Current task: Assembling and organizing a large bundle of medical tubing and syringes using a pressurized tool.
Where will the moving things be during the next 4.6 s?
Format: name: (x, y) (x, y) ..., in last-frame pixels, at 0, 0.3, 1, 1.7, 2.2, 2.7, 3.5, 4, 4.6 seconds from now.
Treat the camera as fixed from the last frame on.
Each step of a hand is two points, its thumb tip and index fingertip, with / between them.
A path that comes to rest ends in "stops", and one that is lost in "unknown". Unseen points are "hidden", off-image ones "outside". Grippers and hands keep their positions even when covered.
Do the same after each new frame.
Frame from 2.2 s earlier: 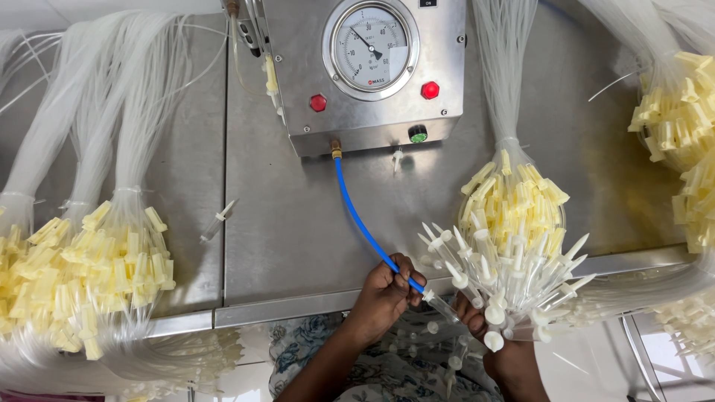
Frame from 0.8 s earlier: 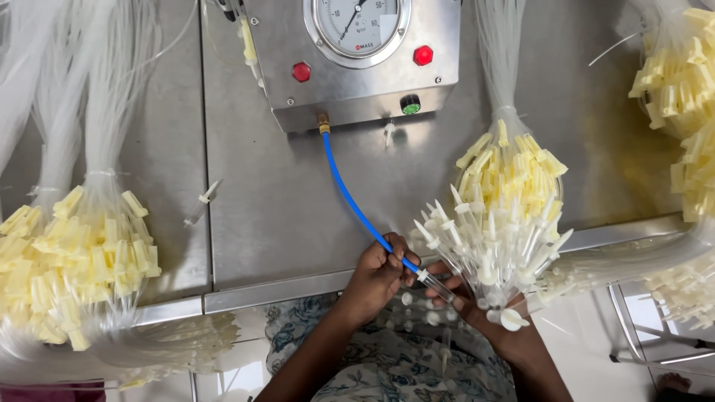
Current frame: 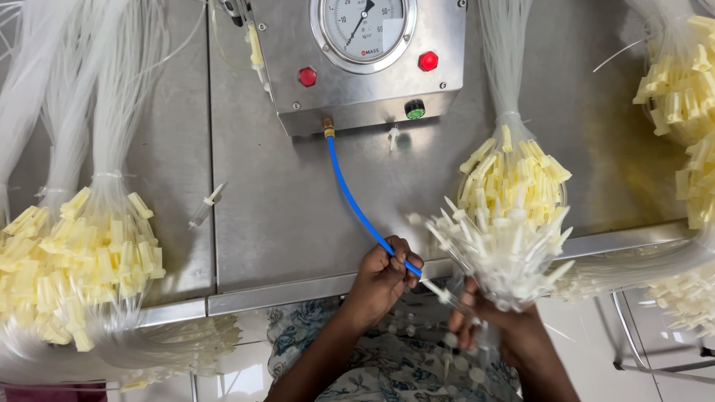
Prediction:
bundle of clear IV tubing with white spikes: (500, 252) (505, 265) (515, 255) (511, 258) (488, 258) (526, 265) (514, 256) stops
right hand: (468, 302)/(464, 290) (476, 334)/(472, 304) (481, 292)/(474, 281) (472, 315)/(481, 299) (441, 284)/(441, 289) (494, 313)/(490, 299) (483, 296)/(476, 280) (482, 295)/(478, 271) (483, 293)/(478, 274)

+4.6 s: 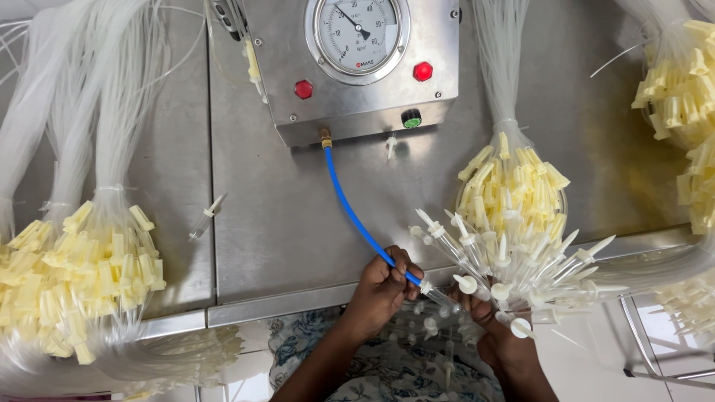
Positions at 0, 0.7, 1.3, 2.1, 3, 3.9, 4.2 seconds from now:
bundle of clear IV tubing with white spikes: (512, 262) (518, 257) (492, 266) (485, 268) (513, 274) (485, 257) (516, 271)
right hand: (478, 304)/(474, 284) (488, 296)/(478, 294) (461, 319)/(457, 303) (444, 320)/(446, 308) (475, 310)/(478, 300) (444, 298)/(446, 292) (483, 317)/(486, 298)

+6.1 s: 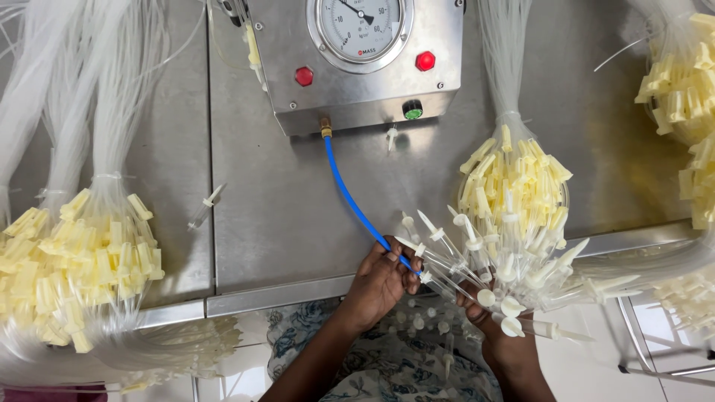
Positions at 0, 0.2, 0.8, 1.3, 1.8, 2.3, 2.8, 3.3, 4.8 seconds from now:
bundle of clear IV tubing with white spikes: hidden hidden (515, 265) (521, 267) (524, 269) (492, 263) (515, 268) (501, 282) (516, 275)
left hand: (393, 251)/(400, 253) (394, 251)/(401, 253) (396, 253)/(404, 256) (396, 256)/(404, 259) (396, 256)/(406, 258) (397, 256)/(405, 260) (400, 258)/(408, 255) (426, 273)/(418, 258) (480, 316)/(464, 275)

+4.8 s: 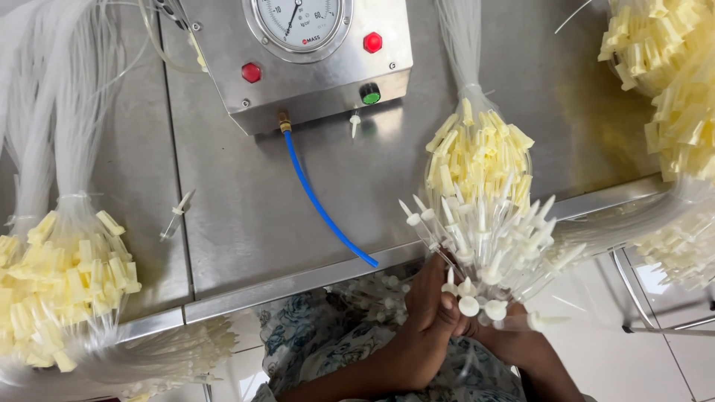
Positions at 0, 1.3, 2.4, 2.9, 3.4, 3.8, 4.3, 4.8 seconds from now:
bundle of clear IV tubing with white spikes: (486, 248) (515, 257) (511, 274) (492, 259) (478, 250) (468, 244) (457, 239) (451, 233)
left hand: (448, 293)/(437, 254) (452, 262)/(450, 249) (453, 288)/(460, 256) (453, 304)/(445, 224) (415, 286)/(398, 222) (344, 222)/(352, 211) (345, 223)/(353, 223) (362, 228)/(356, 227)
right hand: (452, 318)/(452, 281) (473, 314)/(480, 278) unknown

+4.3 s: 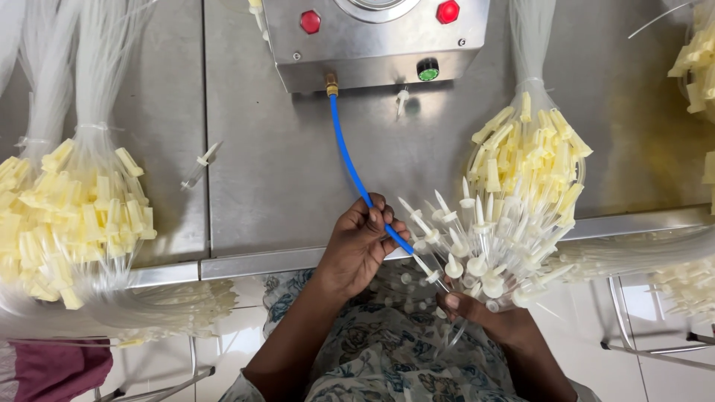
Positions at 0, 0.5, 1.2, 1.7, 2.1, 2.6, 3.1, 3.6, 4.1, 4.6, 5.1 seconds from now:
bundle of clear IV tubing with white spikes: (489, 243) (483, 236) (533, 245) (515, 246) (515, 256) (514, 248) (517, 240) stops
left hand: (377, 209)/(384, 210) (391, 216)/(385, 214) (386, 211)/(380, 211) (382, 210)/(380, 212) (382, 210)/(379, 213) (384, 214)/(379, 217) stops
right hand: (450, 298)/(452, 272) (438, 285)/(439, 271) (486, 294)/(496, 274) (467, 305)/(471, 281) (461, 323)/(464, 309) (447, 357)/(454, 345) (455, 278)/(462, 269) (456, 279)/(467, 268) (459, 277)/(468, 256) stops

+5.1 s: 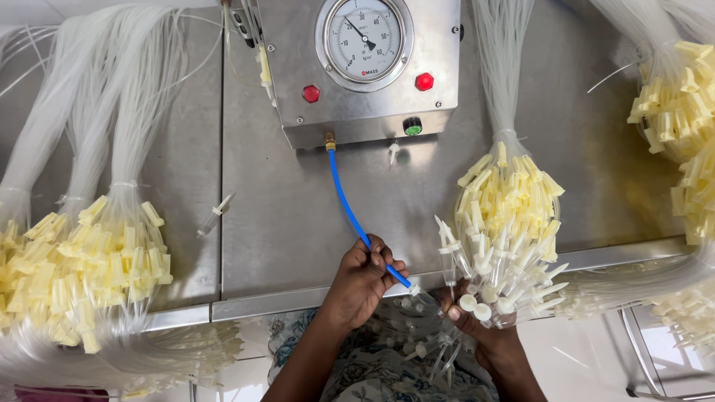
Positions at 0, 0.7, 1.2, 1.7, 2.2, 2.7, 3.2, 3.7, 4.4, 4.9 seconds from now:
bundle of clear IV tubing with white spikes: (500, 270) (505, 269) (520, 269) (487, 268) (461, 267) (492, 281) (492, 276) (493, 273) (475, 279) (487, 273)
left hand: (385, 253)/(380, 254) (385, 252)/(378, 253) (382, 252)/(379, 252) (390, 270)/(378, 252) (388, 260)/(377, 255) (387, 257)/(377, 252) (384, 255)/(376, 251) (378, 251)/(375, 252) (387, 256)/(378, 253) (388, 263)/(395, 244)
right hand: (450, 313)/(459, 293) (457, 316)/(462, 286) (476, 328)/(488, 288) unknown

